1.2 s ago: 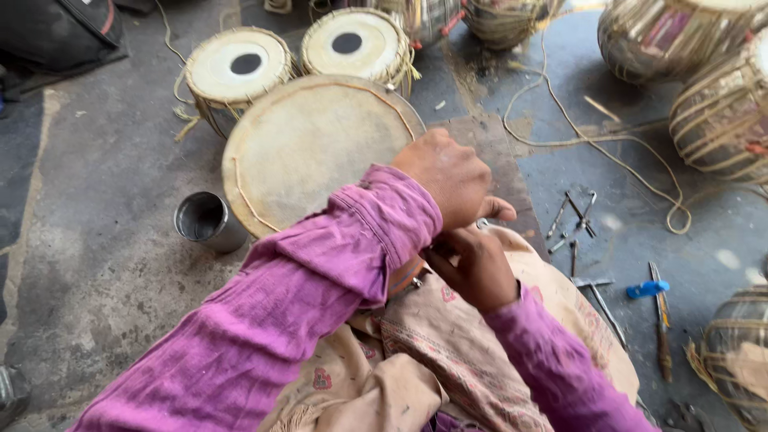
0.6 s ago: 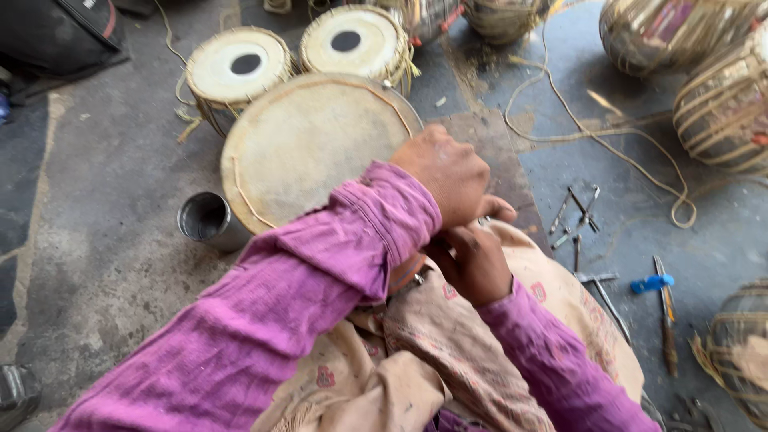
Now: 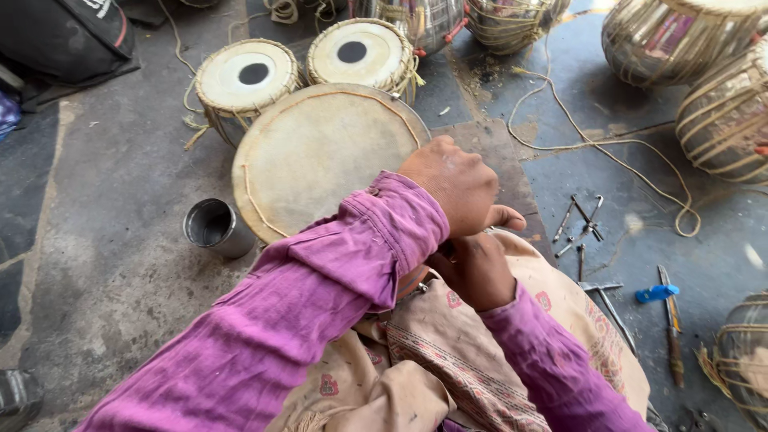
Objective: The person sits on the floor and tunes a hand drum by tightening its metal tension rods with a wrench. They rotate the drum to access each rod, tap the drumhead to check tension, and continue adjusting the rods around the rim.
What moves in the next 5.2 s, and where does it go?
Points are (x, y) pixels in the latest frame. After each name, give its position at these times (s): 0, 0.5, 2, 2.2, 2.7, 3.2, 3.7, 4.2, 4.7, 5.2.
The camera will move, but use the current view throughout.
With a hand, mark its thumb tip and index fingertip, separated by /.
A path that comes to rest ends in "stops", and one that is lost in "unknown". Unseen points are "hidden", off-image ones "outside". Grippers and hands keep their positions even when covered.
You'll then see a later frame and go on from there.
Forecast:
orange hand drum with metal tension rods: (332, 175) (332, 175) (321, 210) (326, 206) (324, 212) stops
hooked metal tension rod: (563, 221) (563, 221) (569, 222) (565, 227) (577, 249) (551, 240) (551, 217) (565, 213) (568, 212) (574, 211)
small metal hammer: (610, 308) (610, 308) (610, 308) (610, 308) (610, 308) (610, 308) (608, 309) (605, 226) (626, 191) (630, 240)
left hand: (520, 229)/(463, 201) (517, 223)/(461, 201) (241, 197)/(237, 146) (253, 226)/(239, 184) (551, 280)/(544, 248) (541, 258)/(549, 270) (542, 228)/(539, 236) (556, 220)/(550, 228) (561, 223)/(558, 231) (569, 225)/(566, 232)
right hand: (428, 255)/(435, 246) (426, 257)/(427, 247) (553, 231)/(562, 228) (570, 226)/(579, 225) (617, 246)/(620, 210) (636, 261)/(645, 255) (601, 314)/(607, 315) (602, 234)/(605, 226) (616, 202)/(623, 190) (624, 248)/(622, 240)

